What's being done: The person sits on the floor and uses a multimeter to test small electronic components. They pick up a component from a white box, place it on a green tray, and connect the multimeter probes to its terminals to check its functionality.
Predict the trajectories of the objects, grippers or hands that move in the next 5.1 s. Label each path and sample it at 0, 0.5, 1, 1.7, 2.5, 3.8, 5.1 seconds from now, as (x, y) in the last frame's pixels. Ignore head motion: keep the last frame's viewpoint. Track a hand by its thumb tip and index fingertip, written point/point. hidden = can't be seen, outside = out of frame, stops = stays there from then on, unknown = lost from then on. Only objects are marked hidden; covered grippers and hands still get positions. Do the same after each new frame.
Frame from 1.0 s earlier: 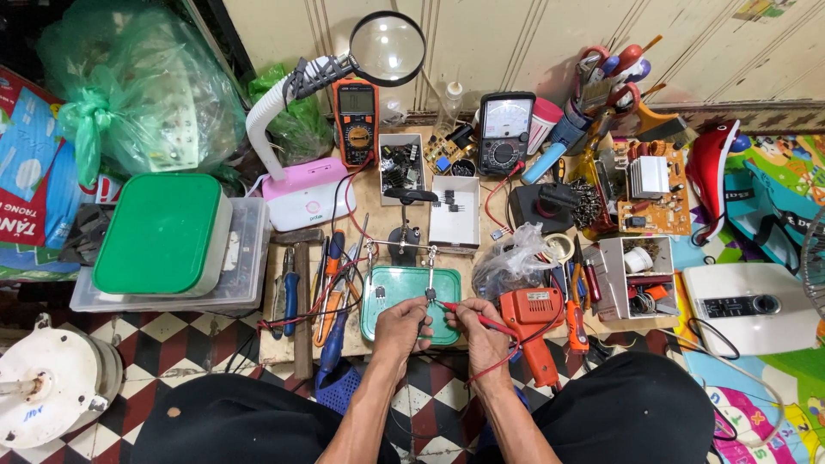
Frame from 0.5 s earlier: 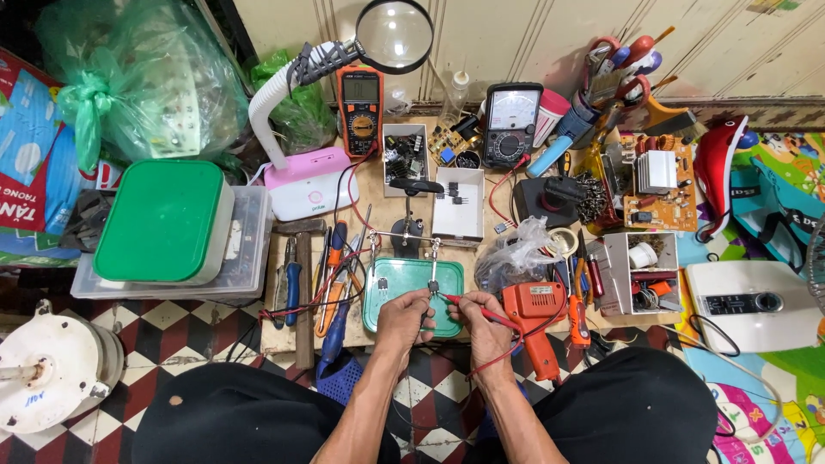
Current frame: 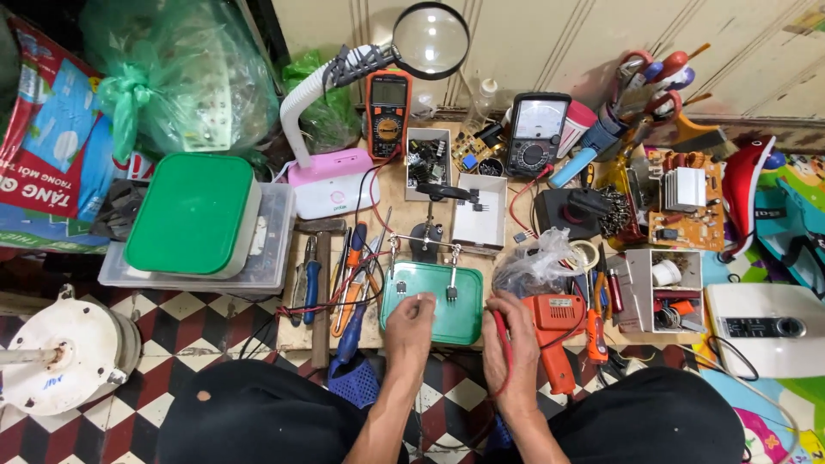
red multimeter probe: (500, 325) (491, 300) stops
black multimeter probe: (415, 309) (403, 301) (400, 305) (401, 300) (368, 269) (375, 256) (377, 238)
small black transistor: (520, 237) (520, 237) (508, 239) (483, 243) (416, 279) hidden hidden
left hand: (431, 295)/(435, 300) (417, 292)/(401, 283) (419, 296)/(398, 283) (412, 294)/(401, 287) (378, 261)/(385, 262) (394, 261)/(389, 270) (403, 240)/(398, 241)
right hand: (488, 317)/(487, 306) (520, 249)/(512, 237) (525, 241)/(525, 236) (494, 252)/(484, 245) (418, 282)/(416, 276) (398, 286)/(393, 288) (395, 272)/(397, 286)

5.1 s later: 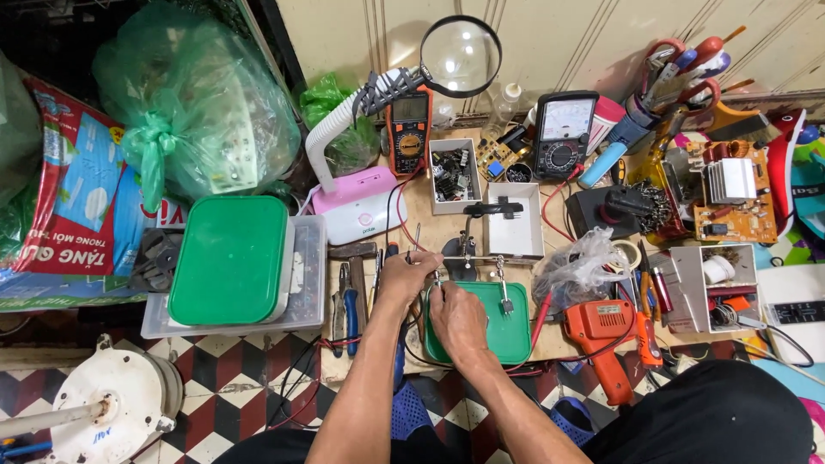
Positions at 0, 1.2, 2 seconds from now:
black multimeter probe: (410, 256) (387, 256) (429, 346)
left hand: (439, 257)/(432, 257) (397, 248)/(394, 258) (425, 336)/(431, 330)
right hand: (436, 292)/(438, 306) (568, 293)/(543, 320) (524, 309)/(525, 310)

